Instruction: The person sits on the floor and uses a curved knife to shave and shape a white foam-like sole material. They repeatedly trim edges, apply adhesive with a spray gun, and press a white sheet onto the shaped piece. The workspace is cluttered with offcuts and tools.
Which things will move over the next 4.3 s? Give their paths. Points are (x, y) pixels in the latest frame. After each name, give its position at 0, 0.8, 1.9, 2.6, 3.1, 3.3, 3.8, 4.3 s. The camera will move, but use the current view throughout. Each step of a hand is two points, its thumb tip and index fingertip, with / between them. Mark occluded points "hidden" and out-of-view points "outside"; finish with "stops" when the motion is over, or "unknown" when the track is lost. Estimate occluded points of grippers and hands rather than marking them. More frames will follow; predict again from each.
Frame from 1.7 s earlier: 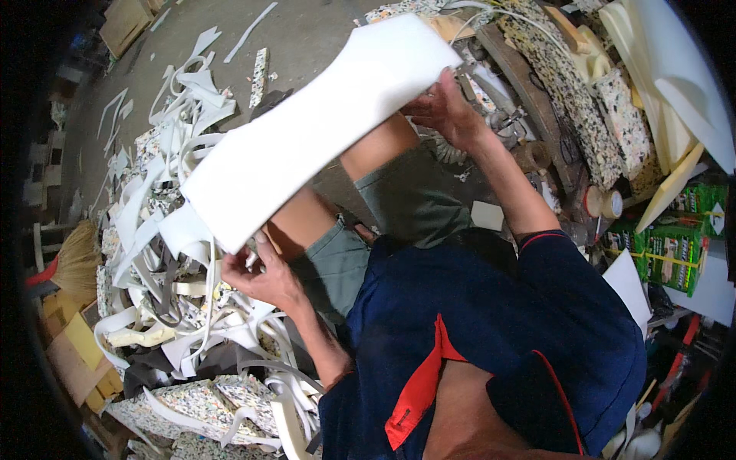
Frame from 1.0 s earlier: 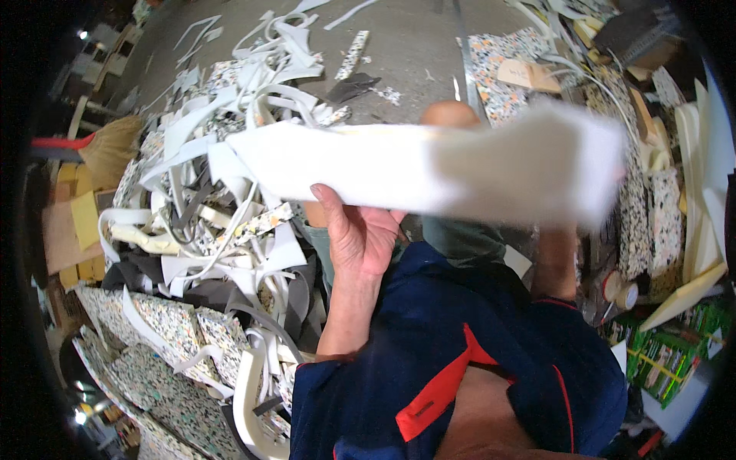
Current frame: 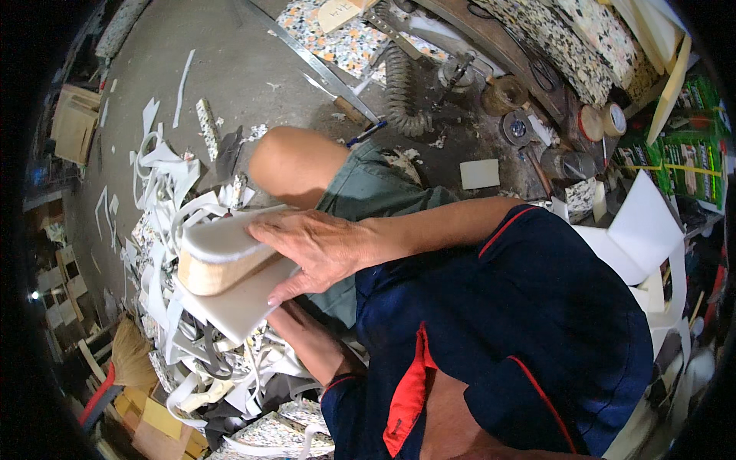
foam-padded wooden block: (228, 253) (237, 243) (233, 235) stops
white foam sheet: (241, 297) (258, 286) (251, 273) stops
long knife with wooden handle: (337, 100) (323, 94) (185, 177) (205, 163) (214, 167) (232, 164) (314, 155) (286, 183)
left hand: (210, 250)/(198, 235) (219, 286)/(221, 271) (189, 266)/(187, 265) (199, 249)/(196, 252) (195, 249)/(191, 252) (193, 242)/(190, 248) (150, 278)/(154, 280) (256, 302)/(227, 297)
right hand: (278, 303)/(253, 231) (347, 116)/(347, 104) (315, 44)/(234, 67) (317, 52)/(247, 76) (354, 57)/(277, 70) (395, 44)/(314, 51) (439, 78)/(345, 51) (403, 147)/(326, 122)

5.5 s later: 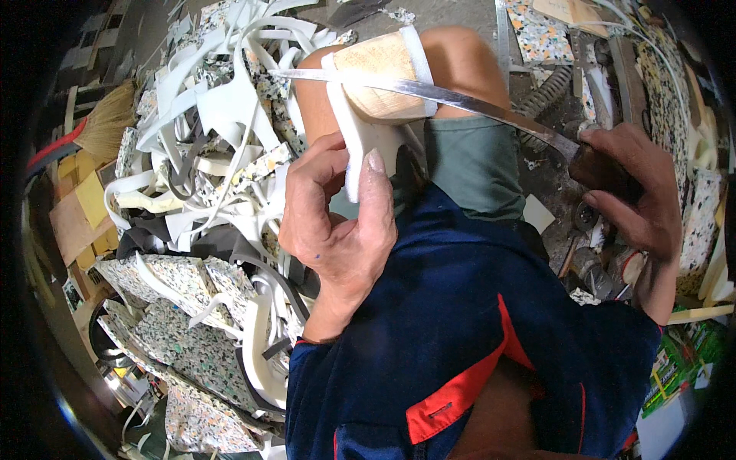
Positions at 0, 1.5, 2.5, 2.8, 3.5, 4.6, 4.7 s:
foam-padded wooden block: (382, 78) (382, 78) (382, 78) (382, 78) (359, 42) (405, 75) (411, 84)
white foam sheet: (363, 140) (359, 152) (360, 151) (351, 144) (328, 86) (366, 128) (370, 137)
long knife with wooden handle: (483, 109) (473, 115) (471, 114) (503, 118) (422, 26) (437, 11) (442, 12)
left hand: (367, 155)/(345, 153) (345, 161)/(320, 174) (339, 156)/(314, 169) (342, 164)/(299, 160) (354, 99)/(344, 95) (367, 26)/(368, 32) (372, 31)/(371, 35)
right hand: (596, 198)/(585, 131) (553, 135)/(545, 113) (546, 124)/(530, 109) (602, 150)/(597, 130) (401, 59)/(421, 39) (416, 8)/(423, 18) (418, 12)/(424, 21)

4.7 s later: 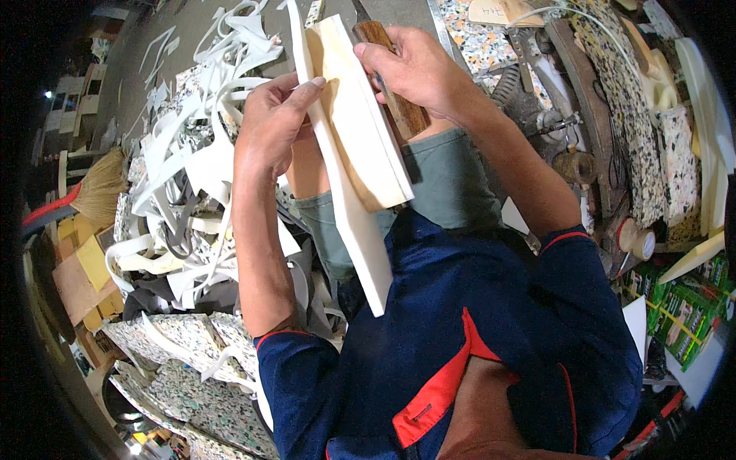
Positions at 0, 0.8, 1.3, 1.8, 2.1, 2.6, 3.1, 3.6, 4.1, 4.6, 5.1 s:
foam-padded wooden block: (357, 115) (354, 121) (361, 172) stops
white foam sheet: (336, 170) (340, 175) (322, 178) (318, 186) (322, 195) (342, 203) (346, 219) (347, 229) (346, 238) (345, 242) (343, 248)
long knife with wooden handle: (375, 48) (398, 61) (453, 137) (424, 128) (437, 146) (435, 155) (428, 165) (427, 181) (441, 194) (449, 199) (454, 203)
left hand: (319, 78)/(322, 82) (317, 84)/(312, 89) (294, 68)/(285, 82) (290, 71)/(278, 81) (288, 70)/(275, 80) (375, 220)/(322, 191) (330, 224)/(316, 217) (329, 229)/(316, 230) (325, 237)/(313, 243) (322, 243)/(311, 247) (323, 250)/(311, 255)
right hand: (354, 53)/(364, 60) (387, 81)/(395, 82) (508, 200)/(502, 153) (475, 179)/(464, 134) (494, 202)/(484, 154) (501, 206)/(487, 160) (505, 207)/(486, 164) (510, 209)/(485, 172) (518, 206)/(494, 178) (529, 200)/(504, 182) (533, 200)/(511, 186)

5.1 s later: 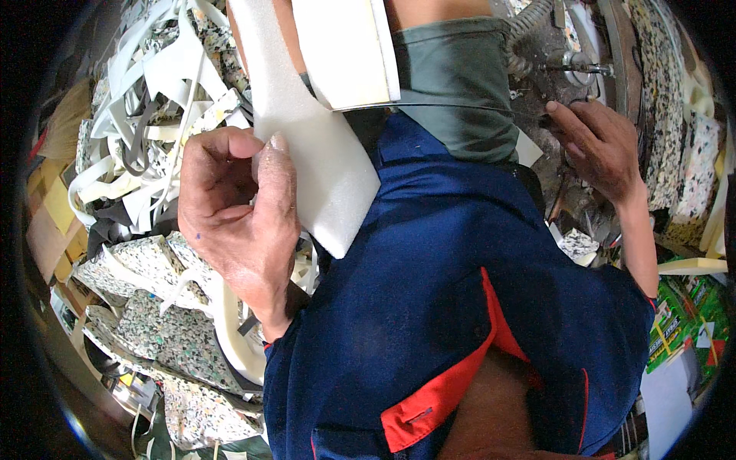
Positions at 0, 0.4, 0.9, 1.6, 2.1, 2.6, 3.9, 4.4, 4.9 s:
foam-padded wooden block: (347, 48) (347, 48) (347, 48) outside outside stops
white foam sheet: (302, 136) (300, 139) (307, 102) outside outside outside (154, 32) (98, 210) hidden
long knife with wooden handle: (466, 107) (475, 107) (463, 13) outside outside outside (474, 33) hidden hidden
left hand: (272, 139)/(253, 146) (269, 147)/(246, 151) (219, 149)/(296, 87) (130, 51)/outside (139, 0)/(152, 4) (135, 6)/(142, 16) (104, 47)/(117, 50) (113, 167)/(87, 188) (338, 30)/outside
right hand: (564, 130)/(548, 103) (578, 131)/(561, 107) (462, 84)/(469, 58) outside (644, 99)/(646, 34) (645, 72)/outside (606, 72)/(599, 31) (534, 103)/(546, 94) outside

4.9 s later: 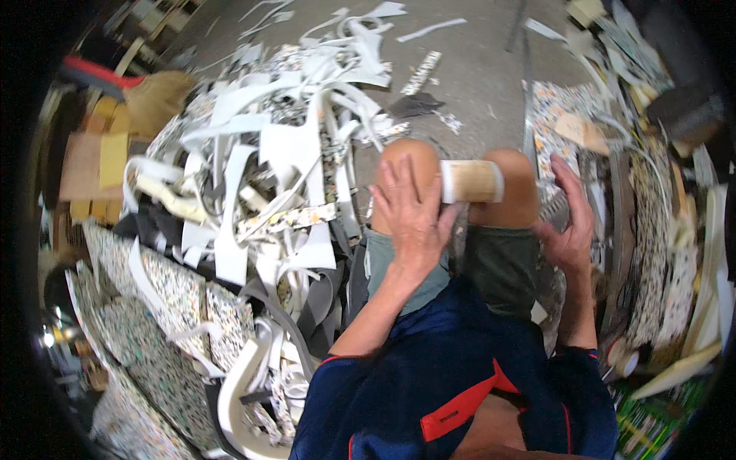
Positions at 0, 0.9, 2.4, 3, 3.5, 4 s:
foam-padded wooden block: (471, 182) (491, 95) (472, 106) (497, 81) (465, 71) (455, 73)
metal spray gun with coiled hose: hidden hidden (591, 232) (617, 205) (589, 148) (584, 144)
left hand: (455, 208)/(439, 171) (484, 161)/(452, 123) (479, 113)/(464, 80) (450, 93)/(467, 55) (421, 84)/(435, 44) (414, 86)/(425, 49)
right hand: (529, 214)/(554, 163) (481, 89)/(505, 66) (573, 234)/(579, 236) (625, 220)/(607, 211) (607, 140)/(579, 161) (607, 142)/(577, 157)

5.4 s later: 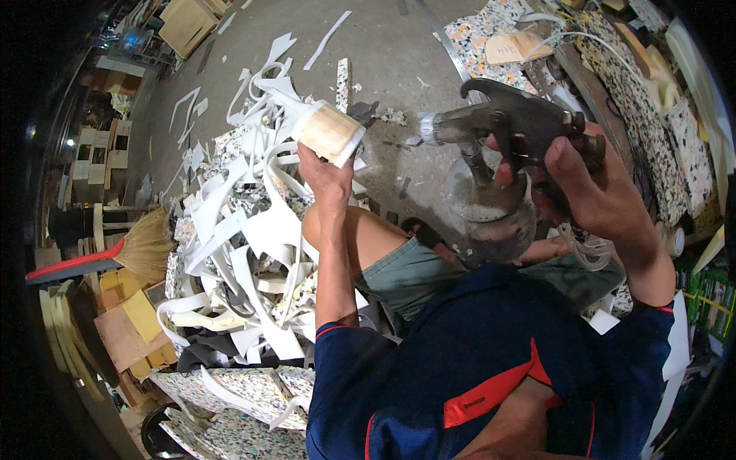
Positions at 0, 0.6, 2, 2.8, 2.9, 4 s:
foam-padded wooden block: (329, 133) (326, 153) (316, 167) (299, 181) (300, 180) (274, 206)
metal spray gun with coiled hose: (500, 155) (484, 148) (497, 147) (462, 166) (460, 167) (454, 127)
left hand: (355, 140)/(316, 124) (339, 156)/(312, 140) (338, 173)/(312, 157) (301, 200)/(289, 190) (302, 201)/(289, 192) (282, 221)/(274, 210)
right hand: (537, 147)/(521, 182) (499, 120)/(498, 161) (513, 132)/(514, 164) (491, 161)/(487, 169) (487, 167)/(483, 167) (442, 95)/(470, 137)

